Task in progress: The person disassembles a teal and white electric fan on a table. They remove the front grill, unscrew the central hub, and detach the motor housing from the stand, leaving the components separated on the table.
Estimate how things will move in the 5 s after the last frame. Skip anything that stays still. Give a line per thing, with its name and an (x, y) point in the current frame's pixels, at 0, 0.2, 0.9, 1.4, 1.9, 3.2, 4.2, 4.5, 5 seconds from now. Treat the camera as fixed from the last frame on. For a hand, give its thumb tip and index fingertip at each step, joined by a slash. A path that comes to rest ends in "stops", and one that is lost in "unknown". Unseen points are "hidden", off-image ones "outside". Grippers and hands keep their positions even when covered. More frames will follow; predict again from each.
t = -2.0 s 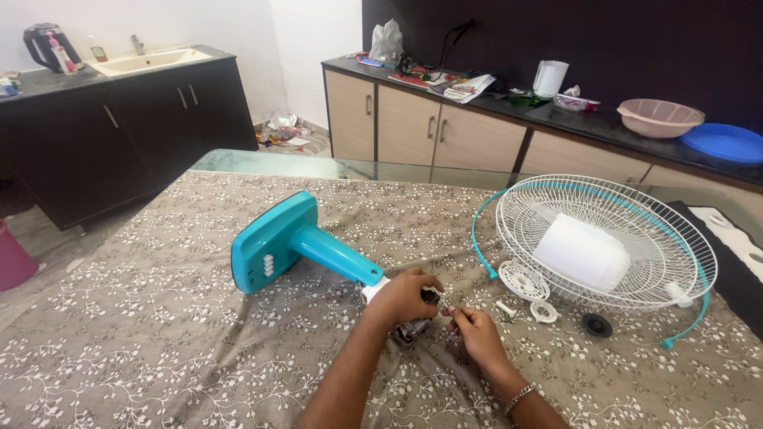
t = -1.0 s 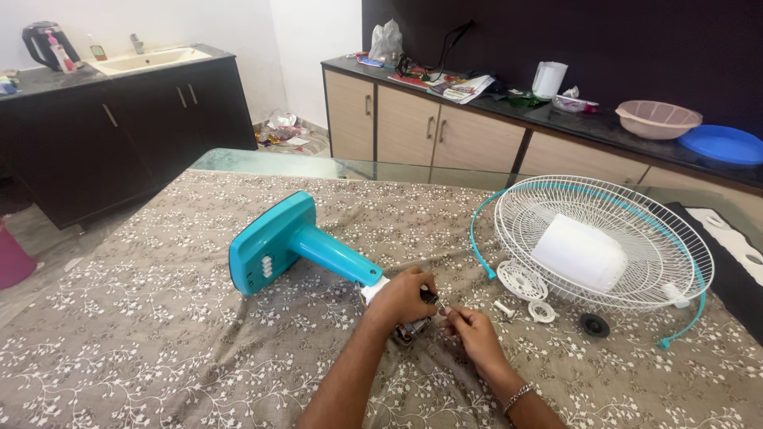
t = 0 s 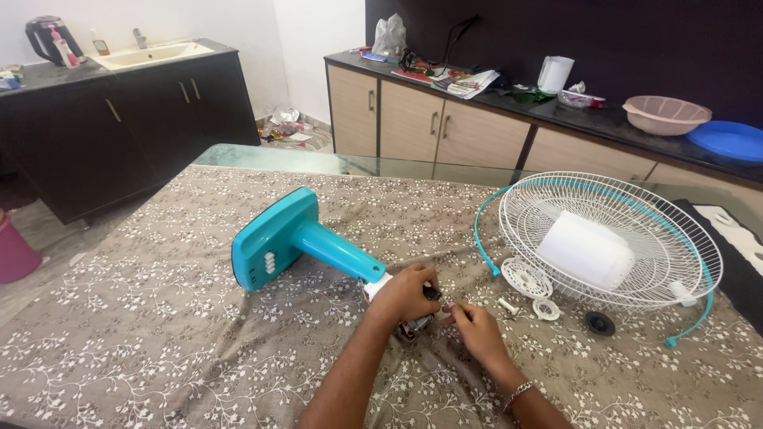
small green-handled screwdriver: (457, 309) (461, 313) (462, 312) (464, 312) (462, 311) (461, 309) (469, 291) (455, 273) (466, 262)
left hand: (437, 307)/(432, 288) (436, 306)/(431, 289) (434, 306)/(432, 289) (435, 306)/(431, 289) (435, 307)/(431, 289) (436, 306)/(431, 289) (436, 307)/(433, 273) (436, 305)/(433, 275) (437, 308)/(434, 286)
right hand: (453, 307)/(447, 308) (452, 308)/(448, 303) (451, 310)/(450, 303) (451, 310)/(452, 306) (451, 309)/(450, 308) (451, 309)/(450, 307) (463, 293)/(458, 284) (456, 284)/(447, 275) (449, 286)/(451, 283)

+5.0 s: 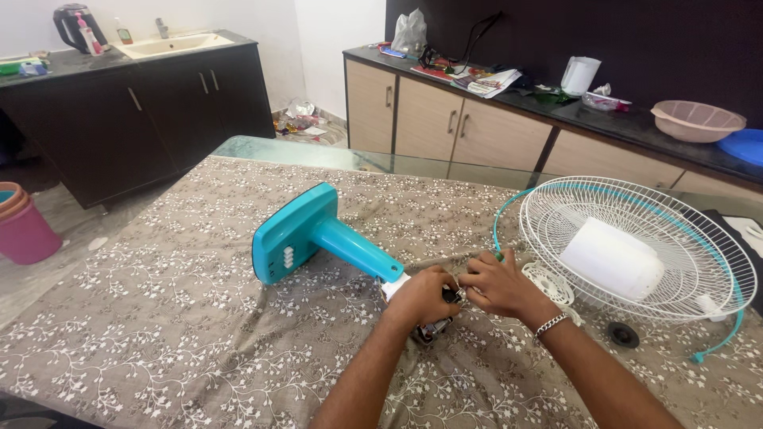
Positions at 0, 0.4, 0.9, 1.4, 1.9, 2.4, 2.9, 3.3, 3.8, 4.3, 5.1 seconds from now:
small green-handled screwdriver: (486, 267) (488, 267) (489, 268) (481, 258) (480, 284) (485, 328) (519, 322) (517, 335) (523, 317) (469, 315) (480, 311)
left hand: (456, 311)/(453, 289) (456, 309)/(455, 287) (454, 309)/(448, 287) (452, 311)/(450, 292) (452, 308)/(448, 292) (453, 315)/(460, 292) (453, 318)/(461, 298) (453, 318)/(463, 300) (453, 317)/(465, 301) (465, 285)/(462, 272) (464, 277)/(458, 269)
right hand: (469, 290)/(470, 287) (469, 293)/(469, 287) (469, 290)/(468, 287) (464, 289)/(469, 287) (475, 293)/(484, 288) (479, 335)/(477, 326) (514, 323)/(512, 320) (507, 338)/(501, 329) (518, 319)/(515, 312) (458, 329)/(463, 284) (470, 311)/(466, 300)

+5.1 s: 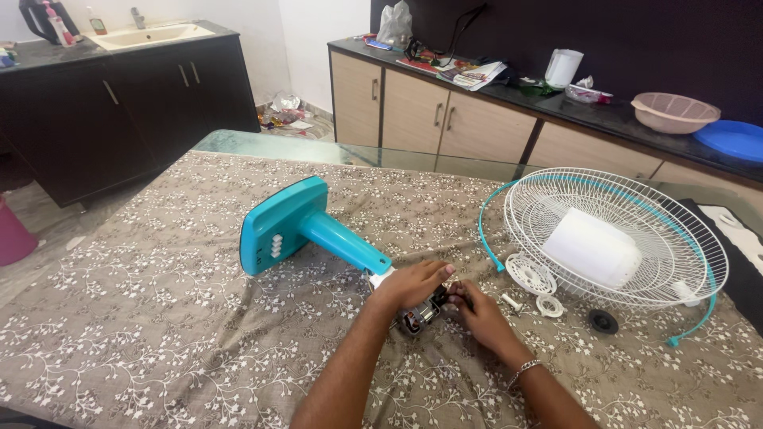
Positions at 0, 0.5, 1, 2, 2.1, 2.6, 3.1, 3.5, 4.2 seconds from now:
small green-handled screwdriver: (465, 302) (481, 303) (548, 292) (519, 303) (519, 307) (537, 304) (542, 303) (537, 303) (517, 311)
black gearbox cover: (446, 296) (465, 314) (520, 294) (509, 305) (512, 309) hidden hidden hidden hidden
white plastic gear shaft: hidden (452, 312) (465, 317) (495, 291) (494, 296) (494, 299) (527, 322) stops
left hand: (449, 268)/(444, 261) (457, 287)/(448, 273) (456, 325)/(465, 306) (493, 293)/(494, 288) (491, 298)/(492, 294) (489, 299)/(487, 292) (503, 330)/(508, 315) (500, 323)/(499, 308) (406, 265)/(390, 258)
right hand: (455, 302)/(452, 291) (475, 307)/(465, 296) (531, 295)/(527, 284) (501, 308)/(498, 295) (498, 308)/(496, 296) (529, 309)/(519, 308) (527, 298)/(522, 303) (521, 303)/(533, 298) (499, 307)/(503, 305)

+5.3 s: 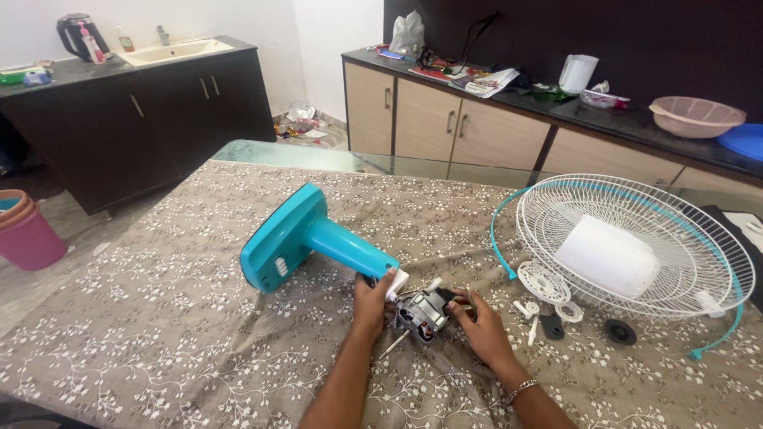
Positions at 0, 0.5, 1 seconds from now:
right hand: (451, 304)/(452, 291) (455, 306)/(458, 295) (455, 291)/(455, 307)

